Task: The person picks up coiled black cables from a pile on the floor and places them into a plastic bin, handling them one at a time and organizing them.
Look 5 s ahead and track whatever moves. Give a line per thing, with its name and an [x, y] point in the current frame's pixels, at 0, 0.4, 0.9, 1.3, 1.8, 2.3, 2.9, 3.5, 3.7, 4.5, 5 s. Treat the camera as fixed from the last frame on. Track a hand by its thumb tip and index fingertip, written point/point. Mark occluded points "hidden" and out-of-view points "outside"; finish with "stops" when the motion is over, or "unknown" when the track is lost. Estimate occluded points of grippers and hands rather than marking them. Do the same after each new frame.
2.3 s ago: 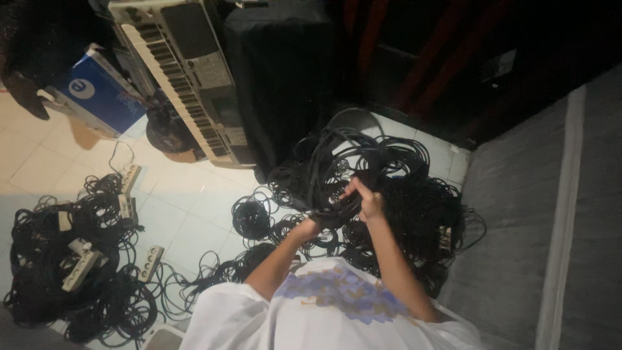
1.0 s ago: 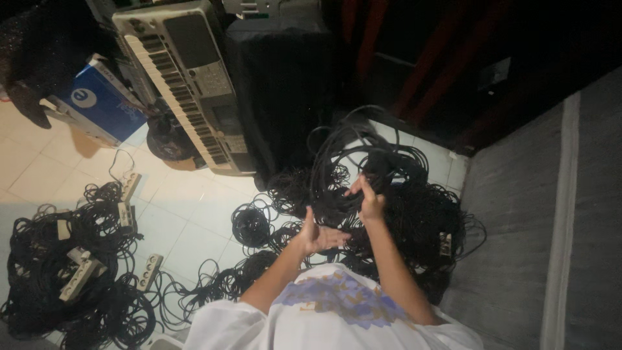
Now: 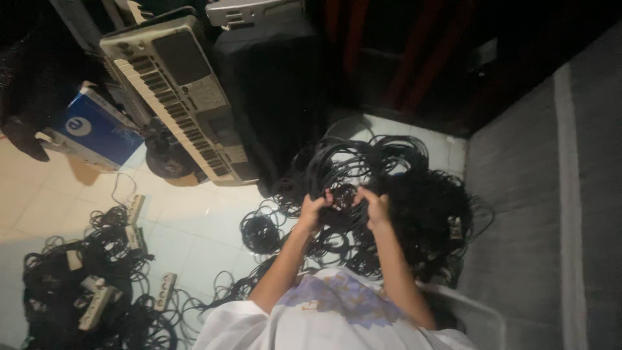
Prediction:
large black cable coil: [344, 183] [351, 189] [381, 195] [430, 260] outside outside outside outside outside outside outside
left hand: [328, 200]/[329, 192] [334, 199]/[332, 196] [354, 194]/[357, 189] [398, 242]/[403, 238] [451, 312]/[452, 323] outside outside [439, 342]/[446, 326] [430, 343]/[438, 322] [419, 347]/[446, 335] [424, 349]/[444, 334]
right hand: [360, 190]/[358, 196] [376, 197]/[377, 203] [410, 218]/[394, 205] [462, 294]/[444, 277] outside outside outside outside outside [425, 349]/outside [417, 343]/outside

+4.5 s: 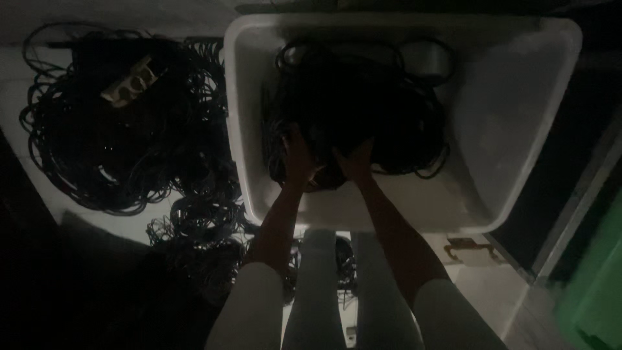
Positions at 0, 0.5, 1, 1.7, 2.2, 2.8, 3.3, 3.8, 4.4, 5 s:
large black cable coil: [326, 134] [321, 141] [333, 147] outside outside outside outside outside hidden hidden
left hand: [329, 163]/[295, 127] [327, 162]/[295, 130] [323, 159]/[300, 139] [272, 325]/[249, 280] unknown
right hand: [331, 150]/[361, 125] [328, 152]/[350, 130] [332, 166]/[353, 136] [339, 314]/[366, 248] outside outside/[100, 317] outside outside outside outside

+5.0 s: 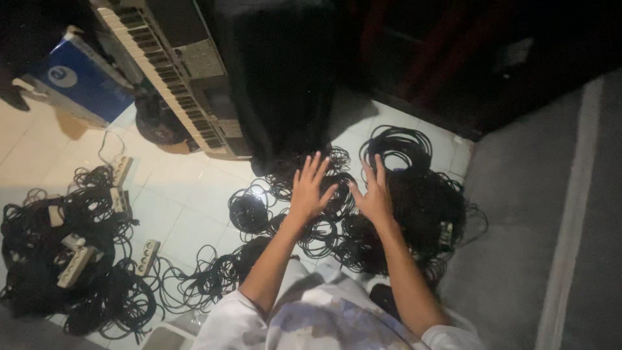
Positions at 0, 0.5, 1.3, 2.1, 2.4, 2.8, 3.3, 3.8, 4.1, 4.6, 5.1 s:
small black cable coil with metal connectors: [281, 227] [281, 227] [281, 227] [281, 227] [290, 213] [287, 208] [305, 188] [324, 204] [338, 198] [339, 186] [332, 181]
left hand: [336, 186]/[327, 157] [307, 181]/[299, 157] [295, 188]/[290, 169] [307, 196]/[301, 190] [304, 196]/[304, 193] [295, 194]/[295, 198] [290, 181]/[289, 184] [320, 188]/[313, 180] [332, 183]/[326, 175] [336, 173]/[336, 162] [319, 180]/[320, 163]
right hand: [350, 184]/[362, 158] [315, 169]/[322, 148] [304, 178]/[308, 164] [306, 196]/[309, 185] [303, 199]/[307, 187] [305, 203]/[309, 190] [305, 196]/[309, 180] [327, 200]/[331, 180] [343, 198]/[346, 183] [345, 178]/[345, 172] [339, 161]/[337, 157]

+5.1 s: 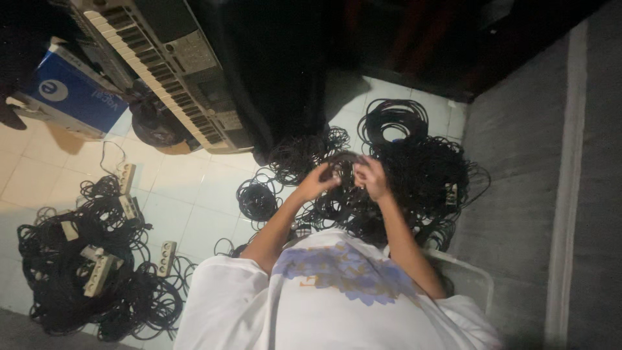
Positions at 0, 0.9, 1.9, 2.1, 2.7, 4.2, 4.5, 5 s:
small black cable coil with metal connectors: [342, 182] [332, 167] [318, 158] [318, 158] [324, 153] [320, 174] [317, 170] [312, 169]
left hand: [338, 186]/[336, 167] [328, 190]/[330, 176] [298, 160]/[299, 166] [294, 159]/[301, 168] [297, 155]/[313, 151] [306, 168]/[310, 169] [290, 166]/[299, 165] [305, 161]/[314, 162]
right hand: [358, 165]/[356, 161] [345, 147]/[337, 151] [346, 153]/[338, 156] [344, 158]/[332, 161] [336, 165]/[336, 159] [346, 147]/[341, 161] [345, 147]/[329, 152] [314, 160]/[313, 163]

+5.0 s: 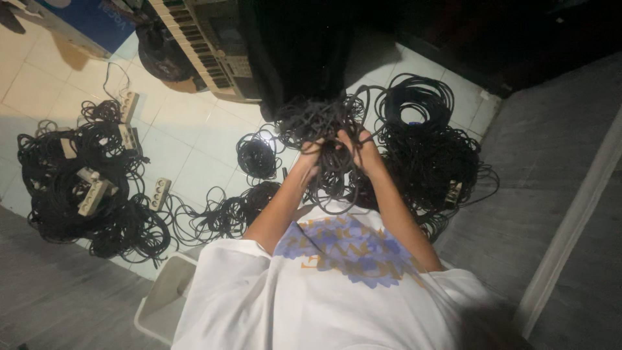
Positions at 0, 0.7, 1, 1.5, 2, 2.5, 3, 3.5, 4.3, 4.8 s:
small black cable coil with metal connectors: [334, 141] [333, 139] [333, 132] [338, 127] [351, 129] [358, 126] [362, 126] [354, 125] [348, 127] [344, 127]
left hand: [328, 131]/[336, 133] [323, 127]/[326, 127] [320, 123]/[324, 124] [329, 127]/[333, 122] [345, 128]/[346, 125] [310, 125]/[319, 130] [319, 142]/[325, 153] [314, 133]/[316, 126] [327, 128]/[325, 121] [337, 129]/[332, 103]
right hand: [339, 132]/[337, 135] [358, 124]/[391, 113] [362, 137]/[362, 127] [358, 129]/[352, 121] [379, 120]/[359, 122] [379, 118]/[374, 121] [380, 118]/[378, 114] [385, 120]/[374, 122] [378, 130]/[367, 129] [363, 134]/[354, 135]

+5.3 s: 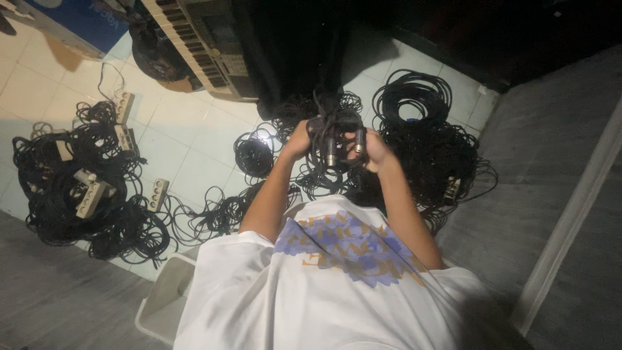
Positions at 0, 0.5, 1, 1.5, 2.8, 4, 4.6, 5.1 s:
small black cable coil with metal connectors: [335, 131] [336, 132] [342, 139] [338, 137] [322, 142] [314, 138] [322, 133] [325, 136]
left hand: [321, 121]/[329, 127] [325, 118]/[337, 122] [319, 124]/[331, 125] [318, 126]/[327, 122] [315, 125]/[323, 127] [316, 126]/[322, 124] [314, 119]/[325, 128] [328, 118]/[334, 114]
right hand: [349, 134]/[348, 136] [342, 131]/[352, 110] [354, 131]/[354, 122] [356, 125]/[362, 125] [327, 148]/[336, 128] [319, 156]/[323, 130] [322, 150]/[319, 139] [320, 150]/[319, 135]

